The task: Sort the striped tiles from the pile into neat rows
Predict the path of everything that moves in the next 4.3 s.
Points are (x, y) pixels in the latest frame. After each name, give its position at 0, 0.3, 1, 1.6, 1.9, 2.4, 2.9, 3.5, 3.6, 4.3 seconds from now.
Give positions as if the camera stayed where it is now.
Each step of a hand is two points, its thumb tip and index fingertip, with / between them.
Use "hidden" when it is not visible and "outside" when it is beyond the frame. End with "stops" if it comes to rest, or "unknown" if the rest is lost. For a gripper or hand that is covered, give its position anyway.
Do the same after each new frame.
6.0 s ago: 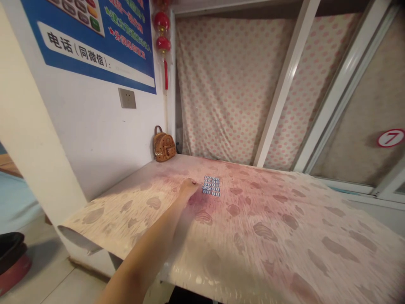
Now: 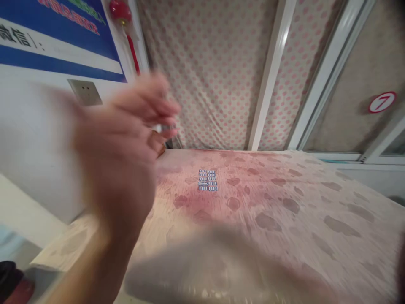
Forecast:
pile of blue-and-white striped tiles: (208, 180) (208, 180) (219, 200) (217, 203) (211, 210) (216, 207) (216, 207) (224, 208) (224, 208) (223, 212)
blue-and-white striped tile: hidden hidden hidden hidden (204, 203) (200, 202) (201, 194) stops

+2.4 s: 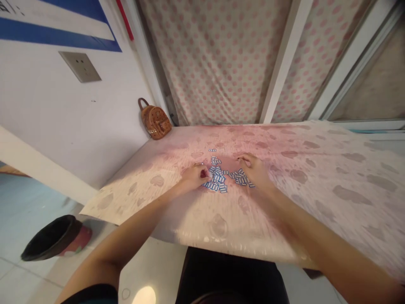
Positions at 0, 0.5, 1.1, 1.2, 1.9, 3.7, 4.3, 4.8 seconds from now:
pile of blue-and-white striped tiles: (221, 178) (221, 178) (229, 179) (229, 179) (228, 182) (228, 182) (229, 184) (228, 179)
left hand: (211, 178)/(209, 176) (207, 170)/(208, 164) (238, 204)/(237, 181) (235, 202)/(235, 180) (223, 178)/(223, 164) unknown
right hand: (243, 160)/(237, 161) (251, 160)/(246, 161) (252, 160)/(248, 160) (252, 161)/(248, 159) (252, 160)/(249, 159) (254, 161)/(250, 160) stops

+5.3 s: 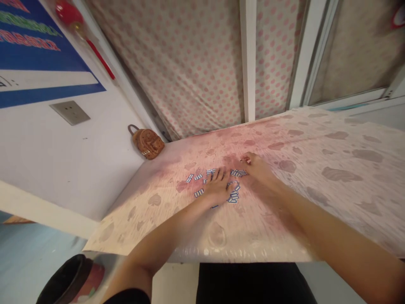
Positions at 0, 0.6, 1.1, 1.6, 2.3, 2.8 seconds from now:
pile of blue-and-white striped tiles: (220, 184) (219, 187) (226, 190) (231, 192) (225, 182) (229, 187)
left hand: (236, 184)/(230, 170) (214, 184)/(206, 173) (225, 199)/(222, 181) (238, 182)/(230, 168) (256, 205)/(253, 184) (225, 190)/(219, 175)

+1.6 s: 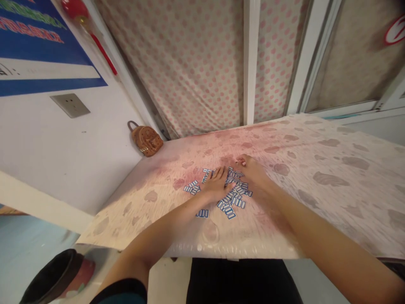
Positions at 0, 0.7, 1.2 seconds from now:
pile of blue-and-white striped tiles: (226, 192) (221, 182) (225, 187)
left hand: (233, 182)/(227, 168) (249, 205)/(248, 185) (221, 190)/(216, 175)

